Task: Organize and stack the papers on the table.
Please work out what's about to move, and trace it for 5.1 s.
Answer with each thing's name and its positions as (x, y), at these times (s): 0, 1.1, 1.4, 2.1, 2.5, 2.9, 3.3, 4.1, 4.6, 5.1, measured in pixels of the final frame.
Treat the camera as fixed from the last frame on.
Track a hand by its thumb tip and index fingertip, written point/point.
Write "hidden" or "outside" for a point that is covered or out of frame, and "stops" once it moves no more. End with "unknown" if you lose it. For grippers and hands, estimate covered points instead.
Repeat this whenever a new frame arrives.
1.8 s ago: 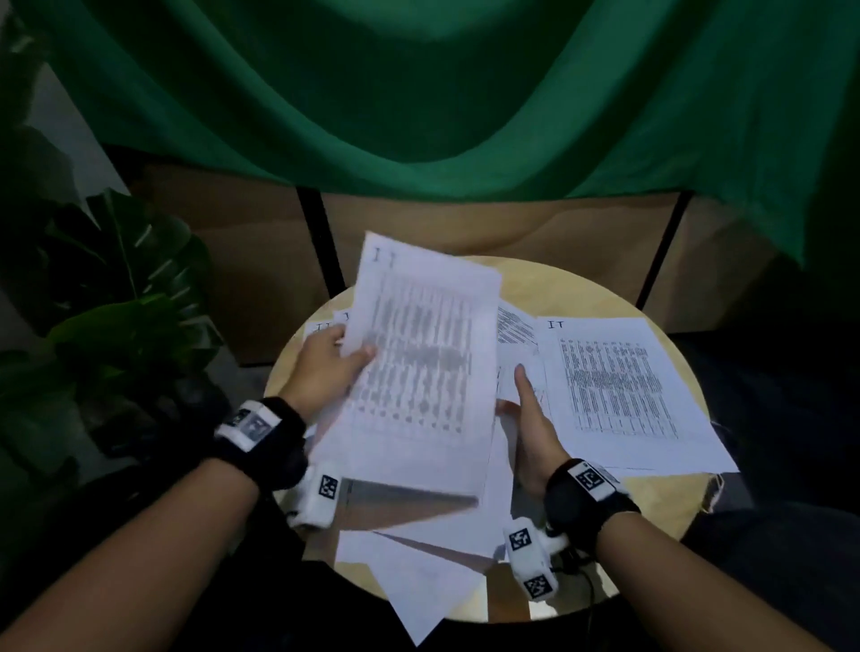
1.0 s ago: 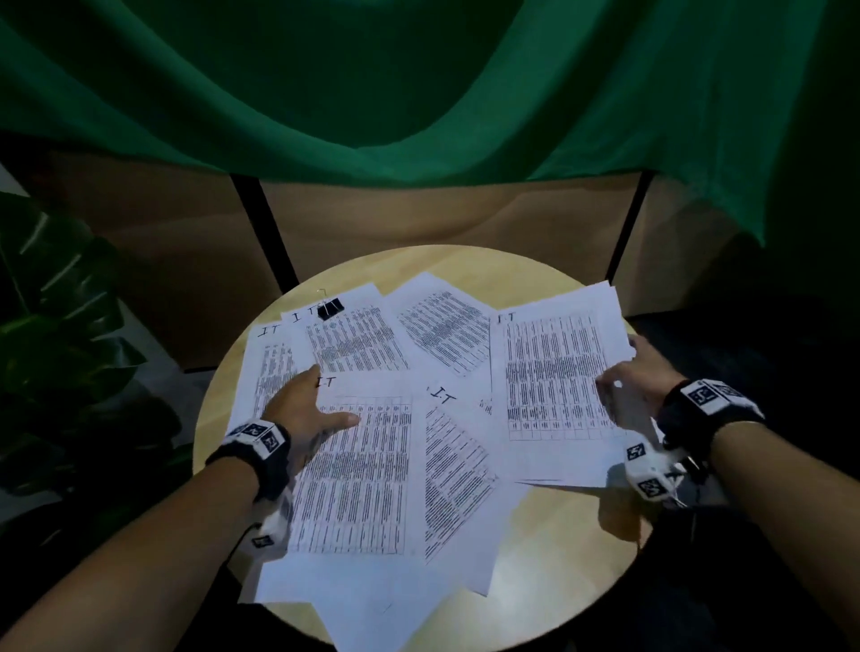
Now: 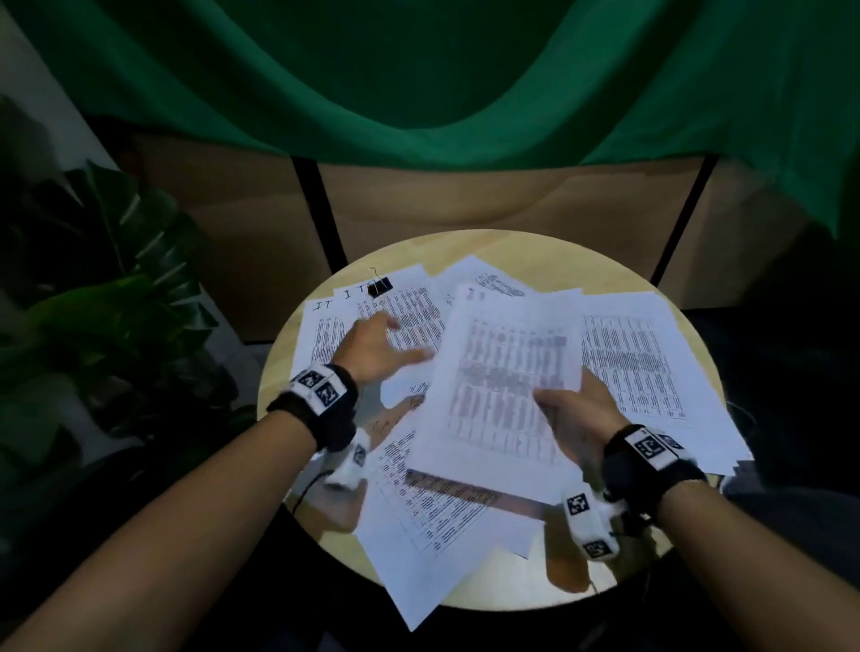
black binder clip: (379, 286) (379, 286) (379, 286) (379, 286) (379, 286) (379, 286) (379, 286) (397, 303) (379, 284) (369, 274)
printed sheet marked IT: (504, 390) (547, 403) (550, 399) (565, 397) (582, 395) (605, 383) (567, 411) hidden hidden hidden
printed sheet marked IT: (430, 504) (430, 504) (430, 504) (430, 504) (459, 496) (468, 473) (451, 387) (507, 381) (497, 344) (506, 365)
left hand: (434, 353)/(400, 332) (436, 477)/(396, 422) (458, 479)/(429, 388) (474, 497)/(452, 401) (494, 454)/(452, 375) (471, 434)/(459, 378) (443, 340)/(439, 326) (399, 310)/(389, 285) (371, 292)/(376, 284) (421, 342)/(382, 312)
right hand: (536, 399)/(538, 366) (587, 422)/(591, 401) (594, 421)/(597, 398) (605, 414)/(608, 391) (621, 422)/(613, 387) (652, 406)/(646, 371) (606, 407)/(650, 337) (549, 377)/(580, 335) (545, 367)/(554, 338) (552, 374)/(556, 352)

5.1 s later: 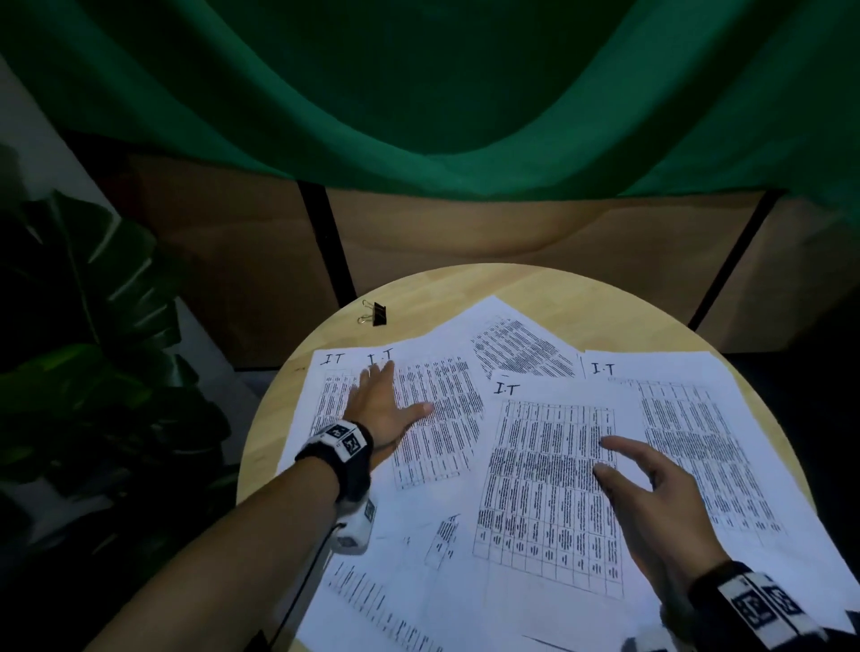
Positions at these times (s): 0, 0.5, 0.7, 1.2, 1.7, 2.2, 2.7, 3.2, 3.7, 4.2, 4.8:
printed sheet marked IT: (551, 495) (571, 519) (562, 519) hidden hidden hidden hidden hidden hidden hidden hidden
printed sheet marked IT: (433, 419) (426, 432) (410, 415) (495, 523) (504, 539) (509, 549) hidden hidden hidden hidden hidden
printed sheet marked IT: (327, 403) (327, 403) (327, 403) (327, 403) (323, 436) (384, 338) (503, 482) (643, 448) (662, 465) (728, 449) (728, 449)
printed sheet marked IT: hidden hidden hidden hidden (398, 466) (398, 466) (398, 466) (416, 468) (395, 446) (492, 405) (628, 466)
left hand: (434, 403)/(389, 361) (401, 409)/(346, 371) (400, 353)/(396, 355) (463, 457)/(446, 442) (294, 451)/(255, 468) (304, 331)/(309, 327) (450, 464)/(436, 473) (401, 468)/(355, 452) (331, 393)/(328, 417) (396, 359)/(402, 367) (461, 353)/(421, 337)
right hand: (597, 467)/(600, 439) (622, 483)/(625, 456) (621, 505)/(607, 463) (545, 457)/(558, 463) (555, 477)/(575, 456) (557, 474)/(536, 465) (563, 457)/(584, 479) (700, 439)/(708, 397) (739, 458)/(748, 410) (577, 409)/(583, 395) (652, 486)/(649, 461)

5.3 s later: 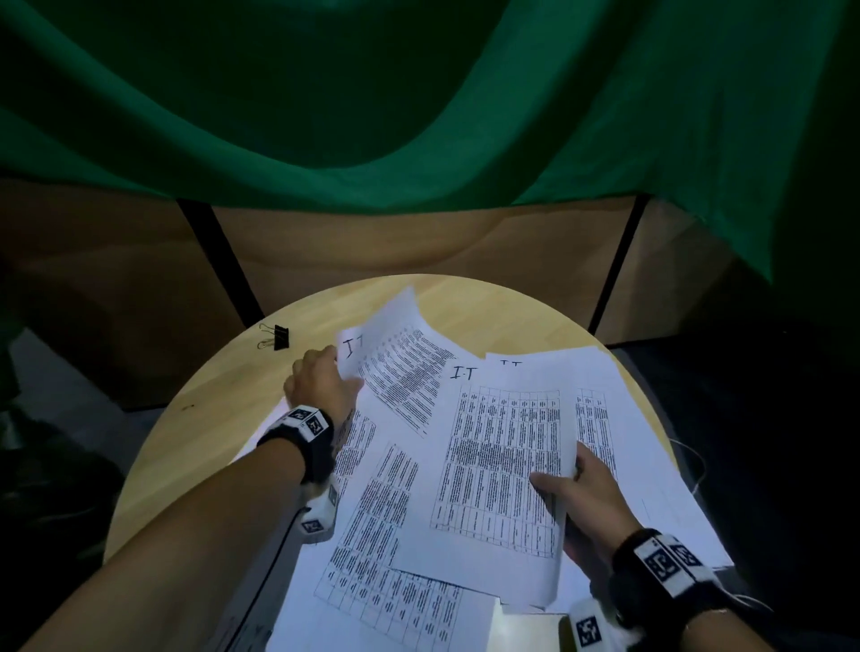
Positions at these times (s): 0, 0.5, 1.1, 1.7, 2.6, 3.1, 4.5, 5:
printed sheet marked IT: (497, 467) (500, 498) (490, 503) hidden hidden hidden hidden hidden
printed sheet marked IT: (403, 370) (327, 254) (387, 408) (455, 472) (471, 497) hidden hidden hidden
printed sheet marked IT: hidden hidden hidden (320, 468) (322, 398) (509, 450) (590, 474) (590, 474)
printed sheet marked IT: (383, 544) (383, 544) (383, 544) (383, 544) (383, 544) (383, 544) (407, 484) (443, 507)
printed sheet marked IT: hidden hidden hidden hidden hidden (330, 424) (330, 424) (331, 482)
left hand: (361, 380)/(338, 367) (245, 235)/(244, 253) (298, 352)/(294, 370) (267, 478)/(267, 474) (243, 365)/(250, 366) (409, 449)/(358, 441) (343, 438)/(315, 439) (326, 502)/(285, 477)
right hand: (533, 483)/(534, 457) (552, 482)/(557, 421) (521, 380)/(459, 423) (508, 453)/(528, 426) (525, 491)/(507, 441) (566, 458)/(581, 417) (449, 484)/(469, 445) (488, 514)/(492, 481)

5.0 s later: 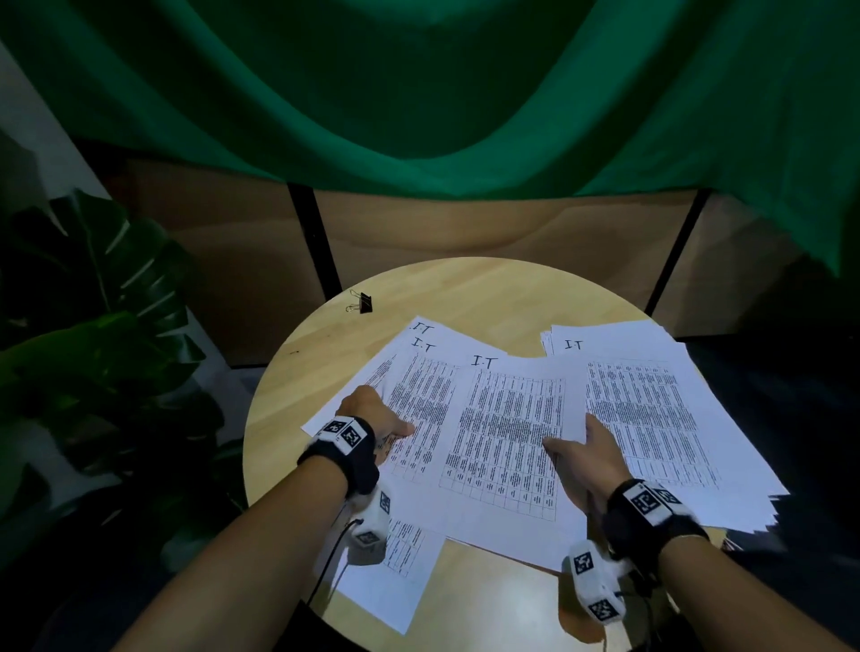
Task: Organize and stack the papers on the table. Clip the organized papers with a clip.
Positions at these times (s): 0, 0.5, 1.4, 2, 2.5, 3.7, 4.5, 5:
stack of printed papers: (652, 421) (652, 421) (652, 421) (652, 421) (652, 421) (652, 421) (620, 427) (596, 423)
printed sheet marked IT: (419, 410) (405, 322) (489, 441) (523, 463) hidden hidden hidden hidden
printed sheet marked IT: (396, 558) (396, 558) (379, 490) (434, 410) (478, 438) hidden hidden hidden
printed sheet marked IT: (376, 374) (376, 374) (376, 374) (376, 374) (376, 374) (514, 423) hidden hidden
left hand: (412, 429)/(376, 409) (368, 315)/(356, 302) (378, 466)/(342, 433) (401, 377)/(385, 369) (390, 418)/(332, 384) (441, 415)/(415, 409) (574, 428)/(547, 401) (542, 429)/(524, 409)
right hand: (550, 447)/(554, 423) (537, 432)/(575, 376) (542, 421)/(552, 404) (549, 374)/(523, 395) (535, 427)/(573, 377) (521, 415)/(530, 367) (687, 419)/(686, 410) (638, 408)/(669, 404)

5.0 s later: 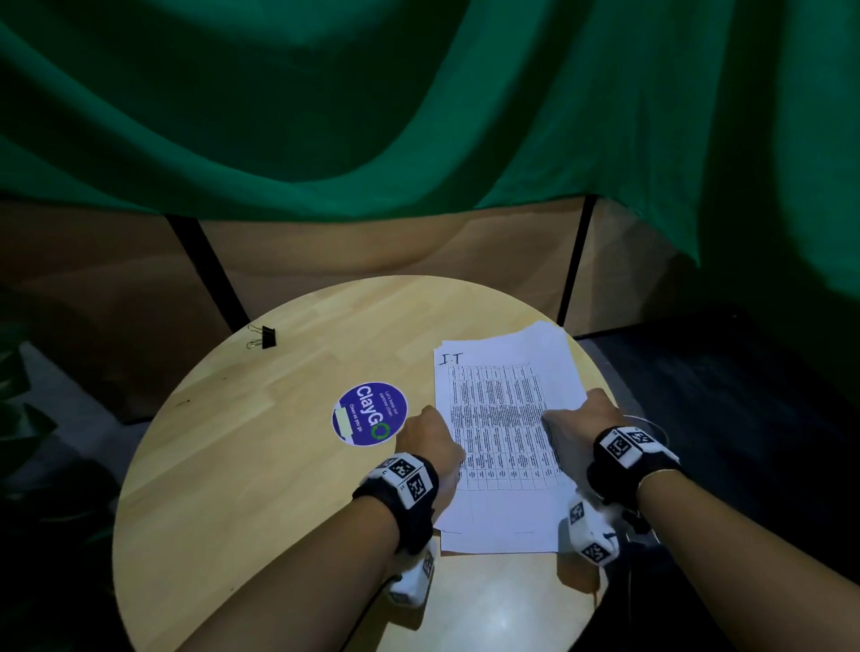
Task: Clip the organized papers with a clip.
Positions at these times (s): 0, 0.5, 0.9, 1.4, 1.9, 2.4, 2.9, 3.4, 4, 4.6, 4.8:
stack of printed papers: (505, 437) (450, 405) (378, 318) (343, 340) (312, 304) (341, 316) (347, 397) (335, 407) (347, 411) (351, 399) (355, 370)
left hand: (455, 450)/(435, 432) (411, 413)/(395, 396) (344, 332)/(336, 319) (307, 352)/(304, 343) (273, 331)/(276, 319) (187, 351)/(198, 318) (269, 420)/(267, 401) (256, 403)/(184, 328) (269, 415)/(263, 396) (255, 393)/(261, 380) (257, 381)/(262, 365)
right hand: (543, 416)/(572, 406) (490, 395)/(488, 354) (452, 331)/(459, 301) (403, 340)/(406, 337) (409, 367)/(468, 350) (443, 347)/(454, 317) (421, 386)/(437, 355) (420, 379)/(452, 304) (422, 396)/(444, 353) (444, 389)/(483, 356) (443, 368)/(512, 364)

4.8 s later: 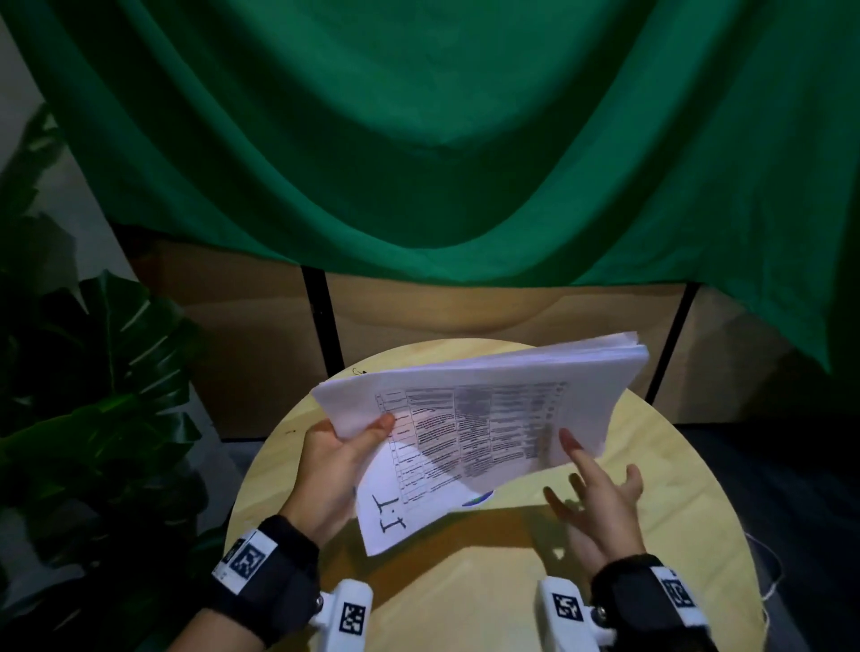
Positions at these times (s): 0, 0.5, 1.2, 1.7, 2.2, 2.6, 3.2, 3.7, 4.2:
stack of printed papers: (473, 430) (514, 410) (484, 419) (471, 439) (469, 442) (466, 442) (467, 440) (448, 406) (447, 428)
left hand: (387, 425)/(389, 411) (392, 434)/(390, 409) (411, 408)/(410, 385) (411, 405)/(407, 389) (402, 401)/(405, 380) (401, 410)/(396, 393) (423, 440)/(424, 427) (409, 422)/(410, 410) (357, 441)/(356, 417)
right hand: (558, 441)/(622, 449) (544, 419)/(558, 389) (517, 421)/(535, 387) (506, 427)/(525, 399) (505, 428)/(511, 412) (497, 445)/(511, 424) (502, 458)/(517, 437) (512, 465)/(540, 443) (523, 478)/(528, 438)

